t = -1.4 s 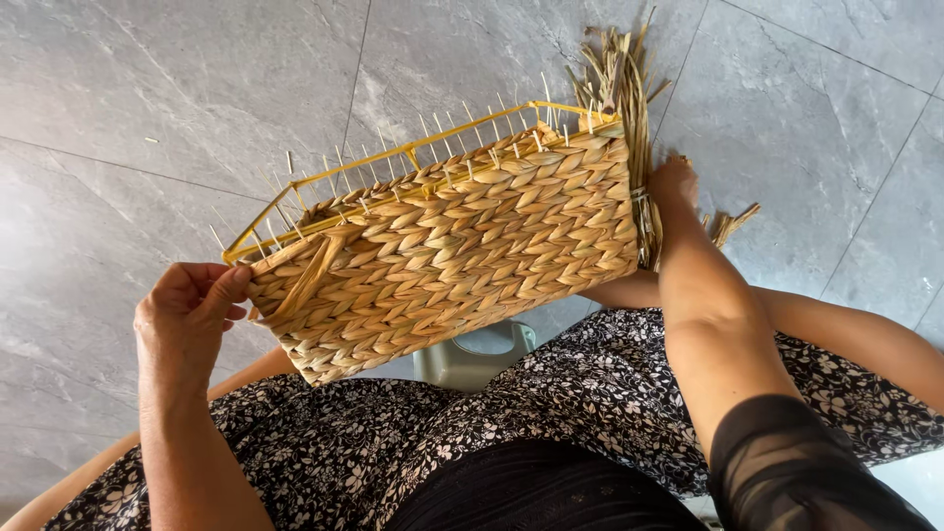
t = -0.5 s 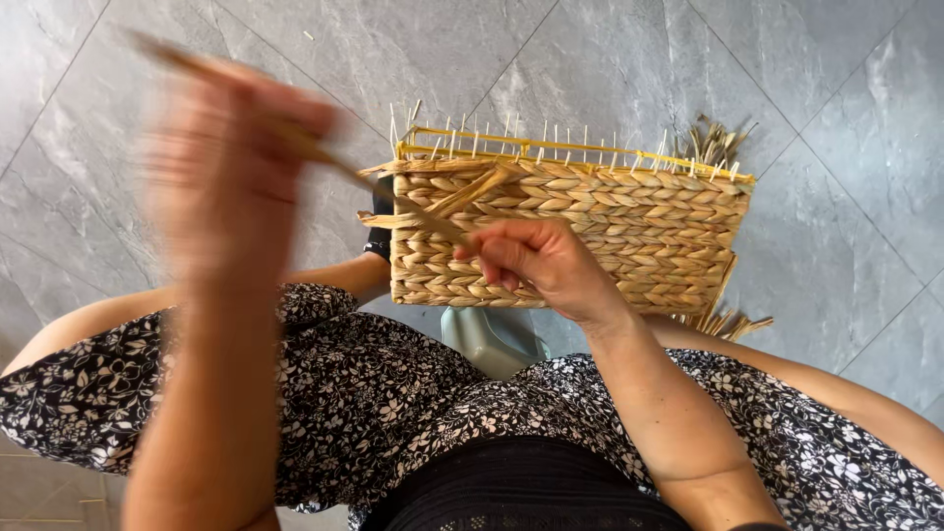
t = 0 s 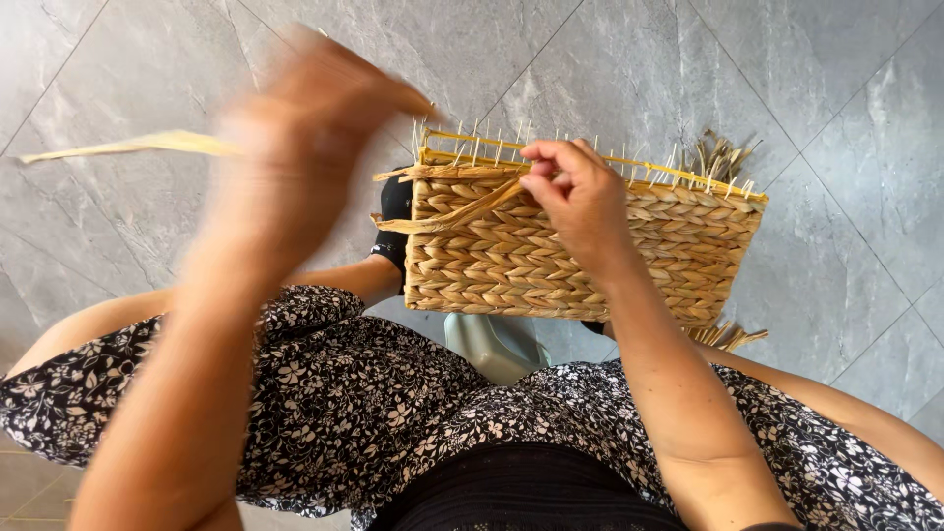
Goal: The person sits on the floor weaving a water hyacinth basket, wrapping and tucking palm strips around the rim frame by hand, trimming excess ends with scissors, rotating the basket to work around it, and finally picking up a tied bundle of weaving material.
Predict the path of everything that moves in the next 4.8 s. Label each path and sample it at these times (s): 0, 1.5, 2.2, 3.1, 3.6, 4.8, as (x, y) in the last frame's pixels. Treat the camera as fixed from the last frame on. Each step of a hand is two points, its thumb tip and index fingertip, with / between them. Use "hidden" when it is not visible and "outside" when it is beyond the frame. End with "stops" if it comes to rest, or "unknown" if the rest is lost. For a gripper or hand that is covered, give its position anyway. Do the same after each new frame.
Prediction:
dried water hyacinth strip: (214, 146) (394, 171) (438, 95) (445, 172) (457, 174) (459, 105)
left hand: (403, 109)/(421, 100) (483, 180)/(469, 169) (481, 163)/(462, 167) (445, 181)/(412, 165) (460, 207)/(453, 172) (475, 148)/(460, 151)
right hand: (528, 180)/(528, 158) (514, 155)/(516, 152) (498, 155)/(507, 145) (492, 157)/(503, 152) (491, 157)/(496, 142) (483, 153)/(486, 144)

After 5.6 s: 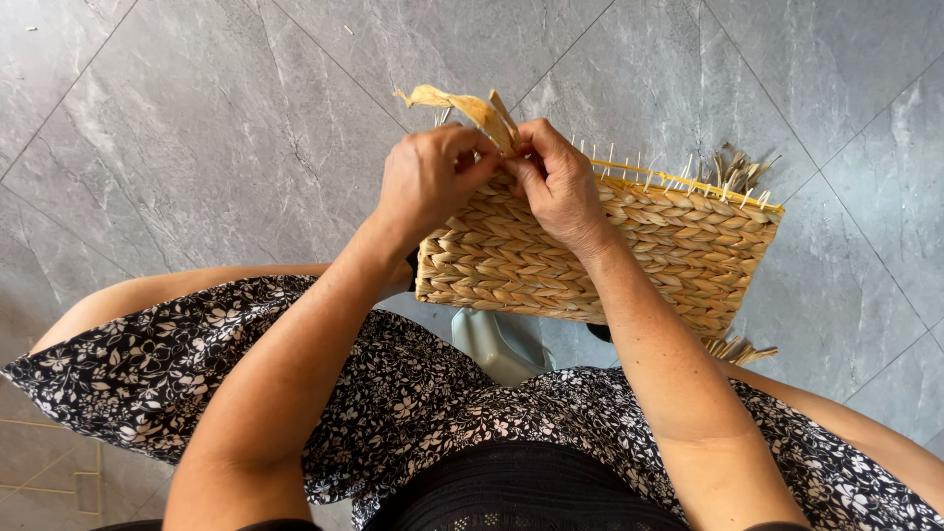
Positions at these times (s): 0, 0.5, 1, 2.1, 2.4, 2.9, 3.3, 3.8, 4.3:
dried water hyacinth strip: (475, 111) (418, 145) (401, 143) (468, 96) (429, 124) (439, 166) (451, 152) (356, 133) (430, 110)
left hand: (491, 159)/(486, 152) (450, 166)/(426, 152) (467, 204)/(452, 180) (471, 145)/(465, 138) (466, 170)/(466, 144) (431, 157)/(417, 138) (453, 163)/(438, 150) (456, 185)/(436, 166) (448, 172)/(429, 169)
right hand: (505, 161)/(508, 146) (489, 165)/(497, 158) (497, 154)/(495, 131) (495, 150)/(499, 137) (477, 149)/(471, 140) (476, 139)/(483, 132) (464, 171)/(460, 144) (463, 148)/(462, 137) (460, 142)/(469, 124)

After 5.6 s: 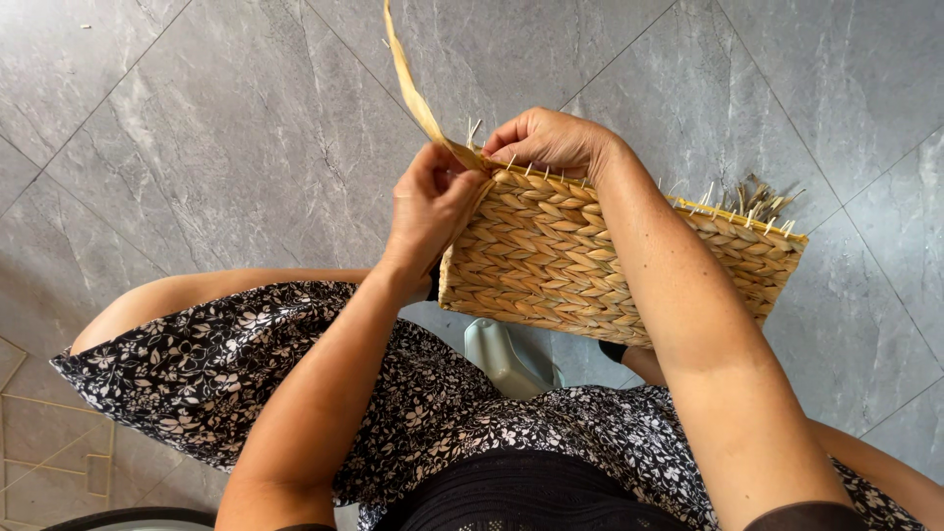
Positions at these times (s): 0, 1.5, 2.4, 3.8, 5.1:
woven water hyacinth basket: (612, 257) (613, 256) (613, 256) (613, 256) (555, 265)
dried water hyacinth strip: (423, 114) (506, 130) (532, 110) (377, 121) (409, 149)
left hand: (471, 172)/(468, 157) (461, 151)/(463, 153) (460, 149)/(455, 142) (300, 36)/(313, 53) (425, 134)/(420, 105)
right hand: (475, 159)/(464, 161) (460, 161)/(458, 164) (469, 153)/(460, 153) (527, 67)/(514, 54) (678, 277)/(677, 282)

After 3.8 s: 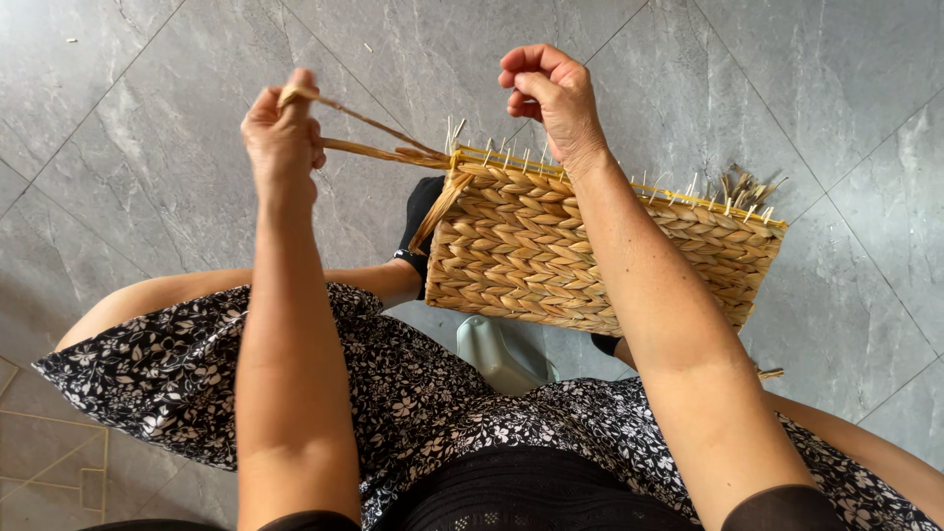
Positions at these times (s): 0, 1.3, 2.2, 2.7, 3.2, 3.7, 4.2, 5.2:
woven water hyacinth basket: (600, 246) (545, 260) (575, 261) (582, 256) (587, 256) stops
dried water hyacinth strip: (361, 121) (391, 143) stops
metal scissors: hidden hidden hidden hidden (861, 240) (601, 187) (580, 172) (560, 171)
left hand: (283, 42)/(297, 59) (411, 134)/(404, 106) (424, 153)/(423, 145) (494, 245)/(492, 193) (508, 251)/(509, 205) (519, 247)/(520, 203) stops
right hand: (509, 65)/(496, 53) (670, 270)/(669, 275) (642, 229)/(654, 228) (649, 222)/(666, 215) (827, 232)/(839, 213) (598, 246)/(613, 190) (581, 230)/(595, 169) (563, 224)/(574, 177)

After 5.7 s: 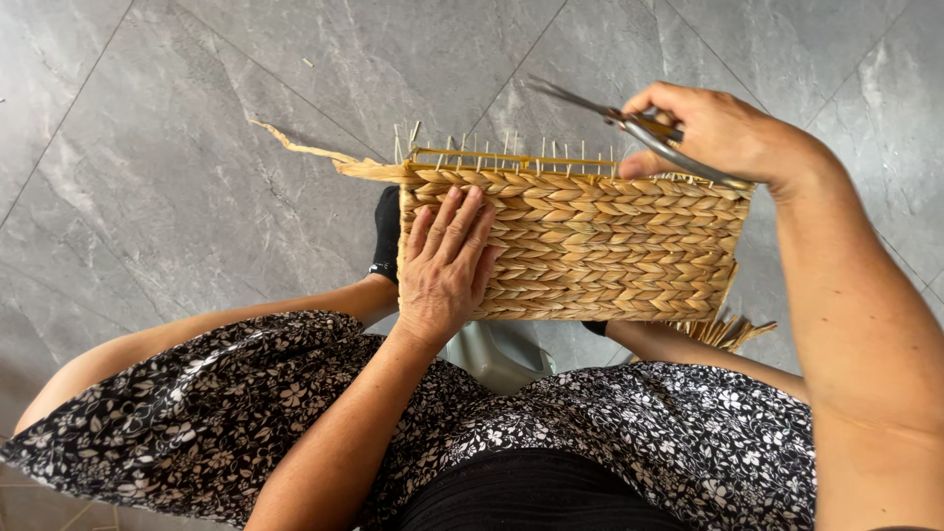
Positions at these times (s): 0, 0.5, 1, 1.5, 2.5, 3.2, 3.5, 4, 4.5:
woven water hyacinth basket: (569, 242) (547, 248) (535, 253) (534, 254) (530, 254) (524, 254) stops
metal scissors: (625, 121) (691, 186) (651, 194) (666, 189) (669, 198) (703, 197) (692, 196) (724, 191) (730, 204)
left hand: (494, 246)/(490, 203) (524, 239)/(538, 201) (556, 247)/(574, 212) (555, 248)/(570, 212) (550, 248)/(565, 212) (542, 246)/(559, 209) stops
right hand: (622, 181)/(631, 130) (685, 243)/(700, 191) (643, 254)/(661, 193) (658, 233)/(668, 204) (663, 251)/(676, 201) (689, 250)/(708, 206) (681, 248)/(698, 215) (705, 219)/(717, 206) (717, 254)/(731, 217)

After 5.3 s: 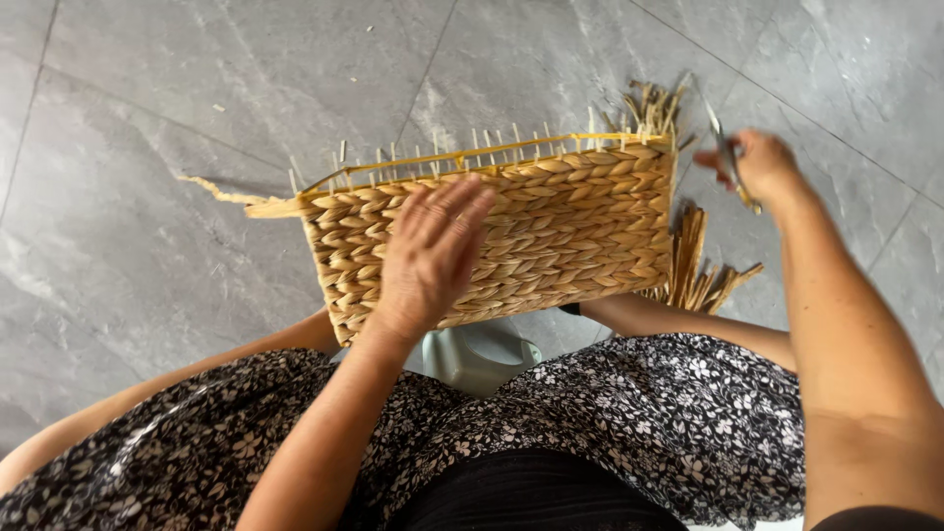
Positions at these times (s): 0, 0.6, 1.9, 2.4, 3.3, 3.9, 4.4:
woven water hyacinth basket: (493, 242) (529, 226) (521, 233) (514, 231) (489, 240) (482, 236) (474, 235)
left hand: (476, 227)/(485, 188) (365, 182)/(364, 175) (461, 174)/(449, 170) (456, 169)/(446, 166) (524, 172)/(495, 175) (515, 161)/(493, 167) (508, 166)/(492, 168)
right hand: (684, 155)/(705, 156) (705, 76)/(707, 47) (478, 238)/(468, 193) (455, 230)/(461, 187) (542, 221)/(540, 185) (569, 209)/(569, 177) (582, 203)/(583, 168)

